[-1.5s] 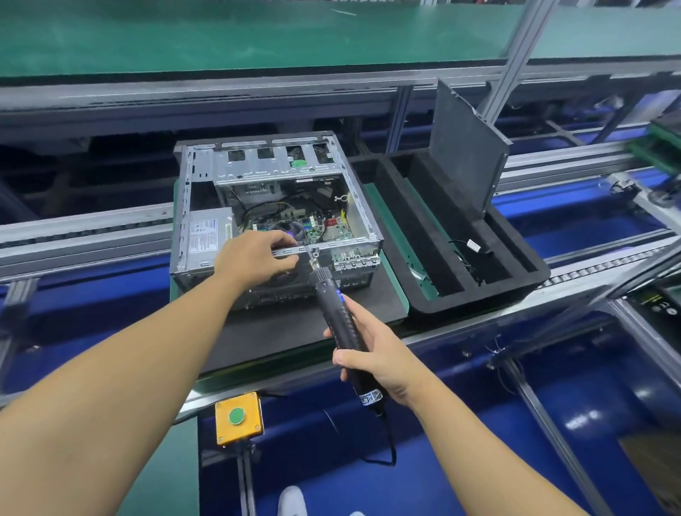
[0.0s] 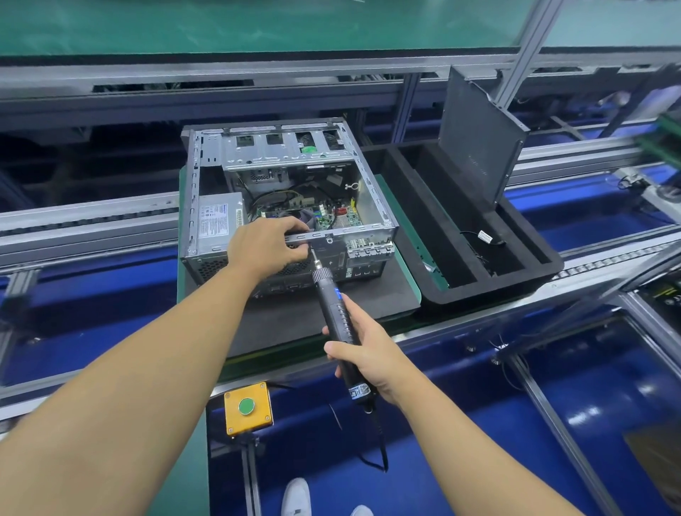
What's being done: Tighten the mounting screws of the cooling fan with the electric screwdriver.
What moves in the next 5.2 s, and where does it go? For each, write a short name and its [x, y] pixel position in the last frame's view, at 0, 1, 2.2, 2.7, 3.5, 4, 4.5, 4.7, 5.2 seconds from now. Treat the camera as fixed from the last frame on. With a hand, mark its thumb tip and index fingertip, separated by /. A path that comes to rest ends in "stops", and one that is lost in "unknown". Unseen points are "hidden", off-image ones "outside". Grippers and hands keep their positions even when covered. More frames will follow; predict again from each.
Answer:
black electric screwdriver: [340, 332] [334, 328] [339, 325] [350, 328] [405, 279] [440, 256] [483, 234] [474, 238] [465, 243]
left hand: [304, 244]/[305, 229] [300, 247]/[306, 229] [308, 240]/[307, 227] [310, 243]/[310, 225] [304, 206]/[311, 215] [332, 181]/[348, 177] [440, 218]/[450, 218] [425, 246]/[425, 244] [423, 275]/[417, 253]
right hand: [323, 348]/[330, 289] [314, 338]/[317, 294] [318, 339]/[324, 289] [327, 343]/[333, 292] [382, 275]/[393, 241] [422, 252]/[430, 233] [474, 233]/[473, 223] [467, 237]/[466, 227] [457, 244]/[456, 236]

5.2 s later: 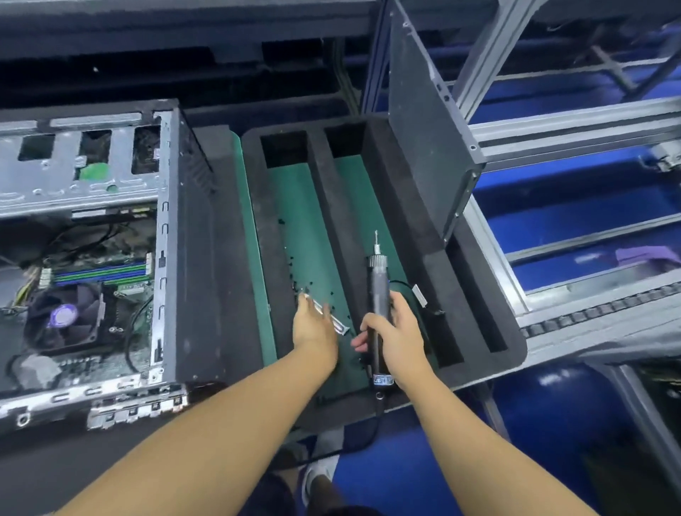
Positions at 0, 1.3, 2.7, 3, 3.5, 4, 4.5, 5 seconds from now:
black electric screwdriver: [380, 317] [380, 317] [377, 318] [358, 307] [177, 354] outside outside outside
left hand: [326, 343]/[328, 304] [296, 262]/[293, 246] [329, 253]/[326, 249] [304, 213]/[307, 211] [80, 186]/[90, 173] outside outside outside
right hand: [366, 319]/[369, 303] [369, 316]/[370, 301] [364, 319]/[365, 301] [344, 310]/[345, 282] [148, 358]/[144, 339] outside outside outside

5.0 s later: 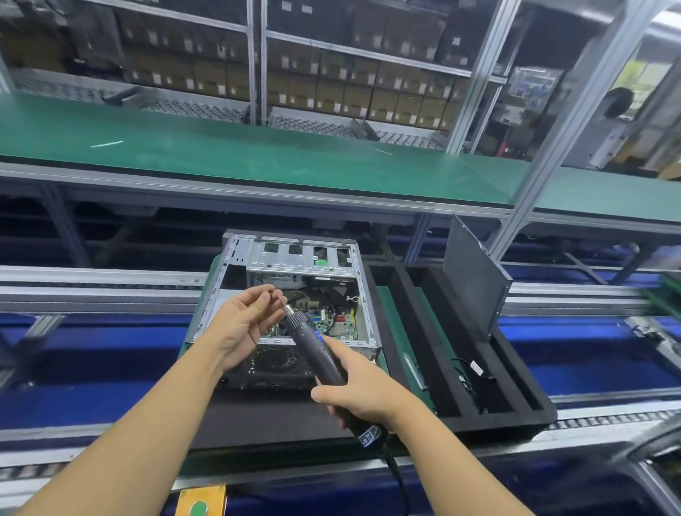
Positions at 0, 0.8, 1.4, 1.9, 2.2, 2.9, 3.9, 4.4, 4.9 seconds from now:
black electric screwdriver: [330, 372] [323, 369] [312, 372] [319, 390] [312, 409] [282, 431] [260, 443] [261, 438] [251, 439]
left hand: [270, 295]/[276, 289] [259, 306]/[265, 297] [272, 291]/[273, 283] [256, 357]/[261, 336] [258, 351]/[261, 332] [252, 350]/[256, 335] stops
right hand: [315, 392]/[311, 339] [311, 392]/[303, 332] [291, 390]/[293, 335] [294, 401]/[312, 355] [286, 424]/[308, 372] [257, 447]/[274, 391] [235, 463]/[252, 405] [236, 457]/[256, 400] [224, 453]/[248, 401]

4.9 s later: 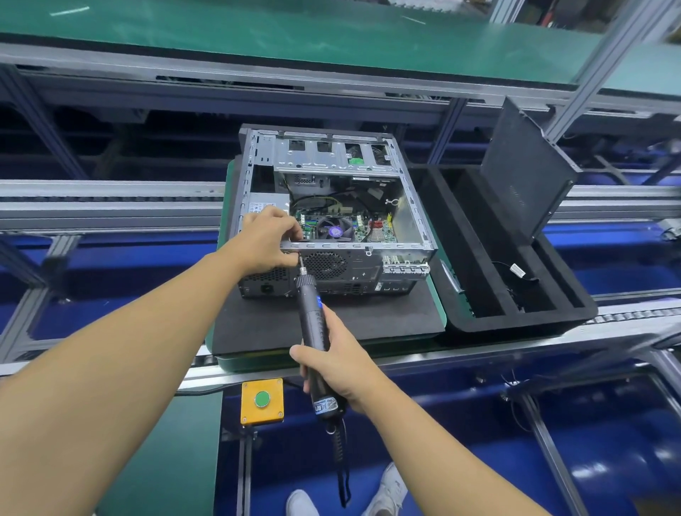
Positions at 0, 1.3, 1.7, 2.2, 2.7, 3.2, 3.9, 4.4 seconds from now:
black electric screwdriver: [315, 338] [319, 341] [348, 313] [427, 278] [502, 249] [486, 263] [489, 258] [488, 258]
left hand: [296, 258]/[300, 240] [304, 255]/[300, 240] [309, 251]/[306, 240] [400, 198]/[370, 226] [481, 205]/[471, 217] [436, 256]/[428, 243] [462, 303]/[448, 295] [457, 309]/[453, 302]
right hand: [292, 352]/[305, 304] [289, 357]/[306, 297] [321, 327]/[333, 281] [407, 267]/[412, 255] [492, 241]/[488, 239] [479, 259]/[476, 258] stops

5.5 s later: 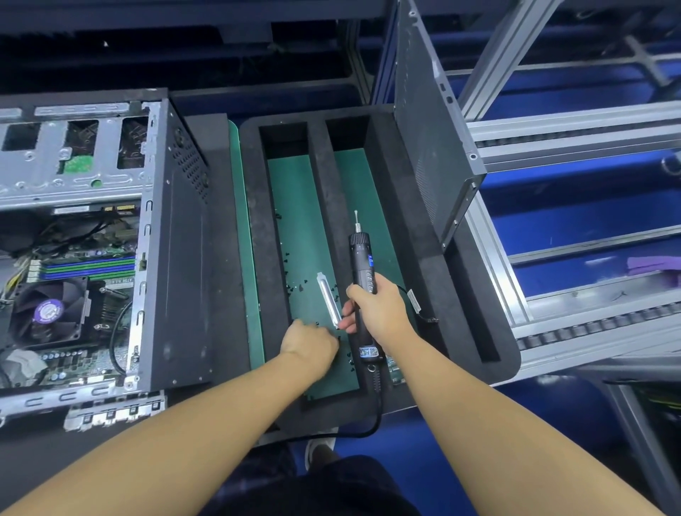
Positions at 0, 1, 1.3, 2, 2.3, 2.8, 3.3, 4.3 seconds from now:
black electric screwdriver: [365, 291] [363, 293] [343, 306] [213, 321] [35, 434] outside outside outside
left hand: [319, 346]/[325, 331] [319, 272]/[325, 282] [303, 229]/[311, 230] [138, 166]/[151, 178] outside outside outside outside/[42, 321]
right hand: [352, 294]/[352, 292] [350, 292]/[352, 291] [328, 306]/[329, 296] [176, 362]/[178, 290] outside outside outside outside/[46, 499]

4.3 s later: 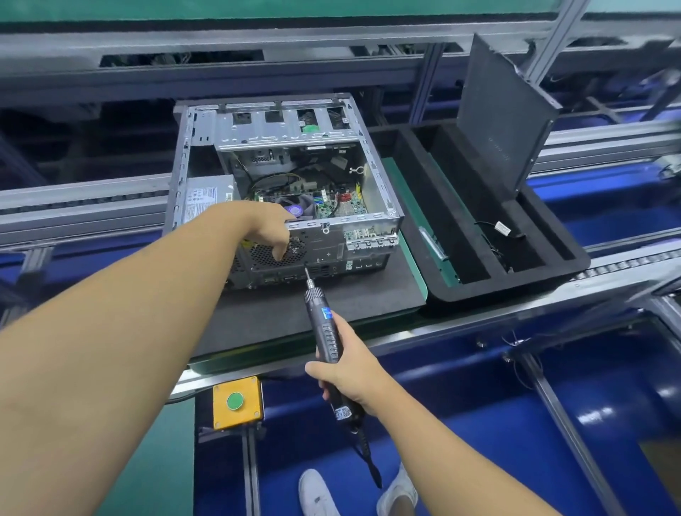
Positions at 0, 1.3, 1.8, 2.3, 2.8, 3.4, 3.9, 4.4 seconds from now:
black electric screwdriver: [329, 349] [323, 342] [324, 339] [357, 315] [463, 237] [489, 209] [475, 213] [476, 215]
left hand: [279, 256]/[292, 216] [279, 257]/[293, 217] [278, 257]/[291, 218] [311, 195]/[312, 203] [432, 148]/[415, 188] [434, 174]/[427, 191] [418, 216]/[412, 221] [398, 197]/[398, 184]
right hand: [306, 367]/[319, 309] [298, 357]/[314, 307] [302, 356]/[314, 305] [333, 330]/[339, 277] [439, 242]/[451, 214] [473, 207]/[473, 194] [459, 215]/[459, 202] [463, 217]/[460, 208]

